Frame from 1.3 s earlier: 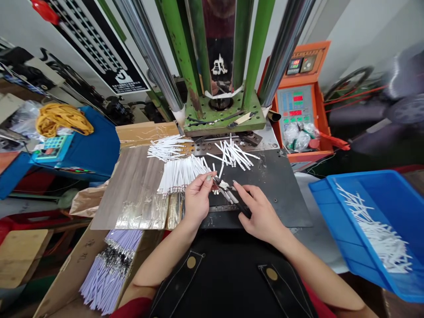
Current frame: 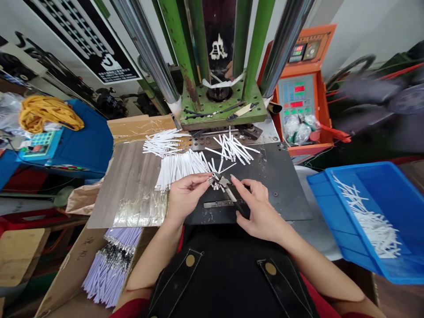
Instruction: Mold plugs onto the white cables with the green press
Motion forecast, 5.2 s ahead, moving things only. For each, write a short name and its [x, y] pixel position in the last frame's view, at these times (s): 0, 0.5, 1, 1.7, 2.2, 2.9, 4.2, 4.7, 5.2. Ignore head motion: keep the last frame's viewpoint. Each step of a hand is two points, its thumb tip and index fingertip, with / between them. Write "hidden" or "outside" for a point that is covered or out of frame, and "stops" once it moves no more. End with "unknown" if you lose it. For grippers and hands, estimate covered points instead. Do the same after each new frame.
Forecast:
black-handled cutting pliers: [229, 192] [229, 192] [230, 197] [237, 188] [229, 190] [242, 177] [226, 187] [240, 194] [228, 189]
single white cable: [211, 178] [209, 180] [207, 182] [211, 186] [216, 189] [212, 189] [209, 199] [200, 206] [209, 190]
left hand: [211, 183]/[208, 180] [211, 183]/[210, 179] [207, 185]/[210, 184] [202, 170]/[204, 171] [209, 170]/[212, 171] [205, 168]/[207, 169] [206, 163]/[209, 172] [216, 181]/[214, 187] [207, 170]/[212, 169]
right hand: [240, 210]/[232, 177] [238, 211]/[232, 177] [236, 214]/[226, 180] [246, 208]/[240, 173] [239, 207]/[233, 175] [244, 206]/[235, 194] [241, 207]/[224, 197] [256, 202]/[250, 210] [241, 207]/[228, 203]

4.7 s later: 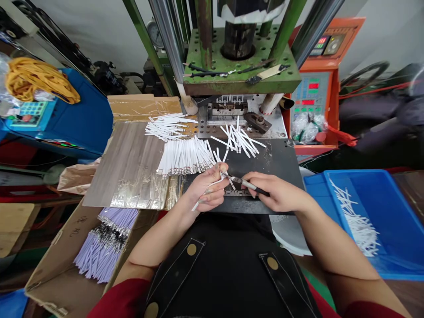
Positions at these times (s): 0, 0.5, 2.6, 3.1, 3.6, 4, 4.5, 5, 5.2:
black-handled cutting pliers: [245, 184] [233, 179] [312, 123] stops
slotted metal jig bar: [229, 110] [229, 110] hidden hidden [230, 108] [276, 164] [258, 169] stops
single white cable: [207, 191] [216, 177] hidden hidden hidden hidden hidden hidden hidden
white molded plastic piece: hidden hidden hidden hidden [229, 106] [294, 154] hidden hidden hidden
set of white cables: hidden hidden hidden hidden hidden hidden [225, 170] [264, 166] [268, 192]
left hand: [226, 168]/[222, 173] [217, 156]/[220, 156] unknown
right hand: [261, 193]/[255, 200] [244, 197]/[233, 191] unknown

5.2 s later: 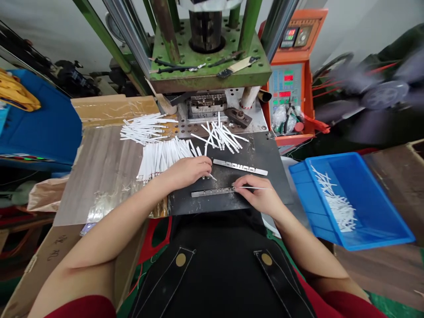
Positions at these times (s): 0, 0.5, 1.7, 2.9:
set of white cables: [252, 187] [234, 205] [231, 201] [225, 204]
left hand: [209, 171]/[209, 175] [187, 189]/[183, 170] [211, 187]/[221, 179] [206, 195]/[212, 199]
right hand: [238, 186]/[239, 189] [232, 188]/[225, 193] [232, 182]/[230, 185] [237, 195]/[230, 197]

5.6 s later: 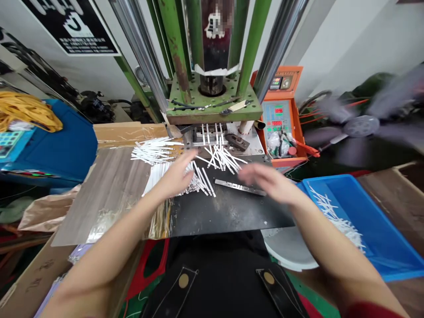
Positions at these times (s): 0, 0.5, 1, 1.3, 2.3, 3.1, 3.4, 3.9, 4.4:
slotted metal jig bar: [238, 187] [238, 187] [238, 187] [238, 187] [238, 187] [231, 208] [227, 208] [223, 207] [231, 207]
set of white cables: hidden hidden hidden hidden [229, 192] [252, 221] [242, 220] [240, 220] [237, 222]
left hand: [192, 171]/[197, 159] [173, 235]/[173, 244] [170, 239]/[174, 242] [187, 217]/[188, 221] [176, 214]/[180, 202] [223, 210]/[225, 210] [215, 204]/[223, 201] [206, 205]/[213, 198] [215, 211]/[219, 213]
right hand: [252, 179]/[239, 173] [259, 222]/[259, 219] unknown

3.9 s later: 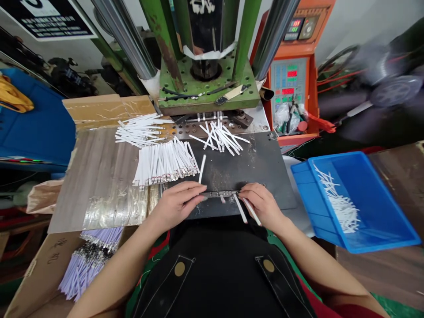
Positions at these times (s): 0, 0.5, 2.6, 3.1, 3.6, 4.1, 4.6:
slotted metal jig bar: hidden hidden [208, 112] [213, 110] [257, 165] [232, 171] [251, 170]
slotted metal jig bar: [221, 193] [230, 192] [212, 202] [212, 202] [212, 202] [212, 202] [220, 200]
set of white cables: [210, 117] [210, 117] [209, 113] [209, 112] [285, 141] hidden hidden
set of white cables: [238, 208] [235, 208] [219, 220] stops
left hand: [201, 193]/[209, 185] [211, 198]/[216, 200] unknown
right hand: [243, 196]/[238, 198] [245, 194]/[242, 190] [225, 80]/[229, 79] [235, 101]/[231, 101] [289, 136]/[263, 141] [227, 159]/[231, 151] [252, 196]/[247, 186]

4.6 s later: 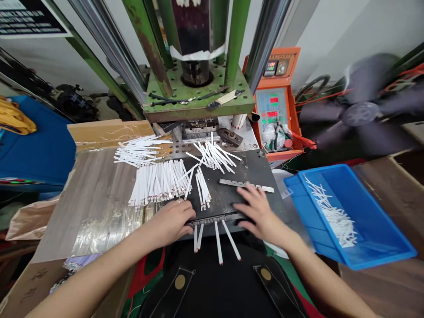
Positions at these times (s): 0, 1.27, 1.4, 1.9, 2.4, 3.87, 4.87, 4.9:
slotted metal jig bar: [246, 185] [246, 185] [246, 185] [246, 185] [246, 185] [246, 185] [233, 192] [235, 192]
slotted metal jig bar: [215, 218] [204, 131] [201, 130] [203, 130] [203, 130] hidden hidden hidden
set of white cables: [215, 240] [204, 140] stops
set of white cables: [203, 188] [203, 188] [203, 188] [203, 188] [203, 188] [238, 188] [248, 199] [248, 201]
right hand: [246, 213]/[241, 203] [214, 127]/[209, 120] [212, 130]/[206, 123] [256, 232]/[246, 238] [258, 221]/[255, 220] [227, 193]/[233, 198] [247, 189]/[243, 190] [246, 190]/[241, 191]

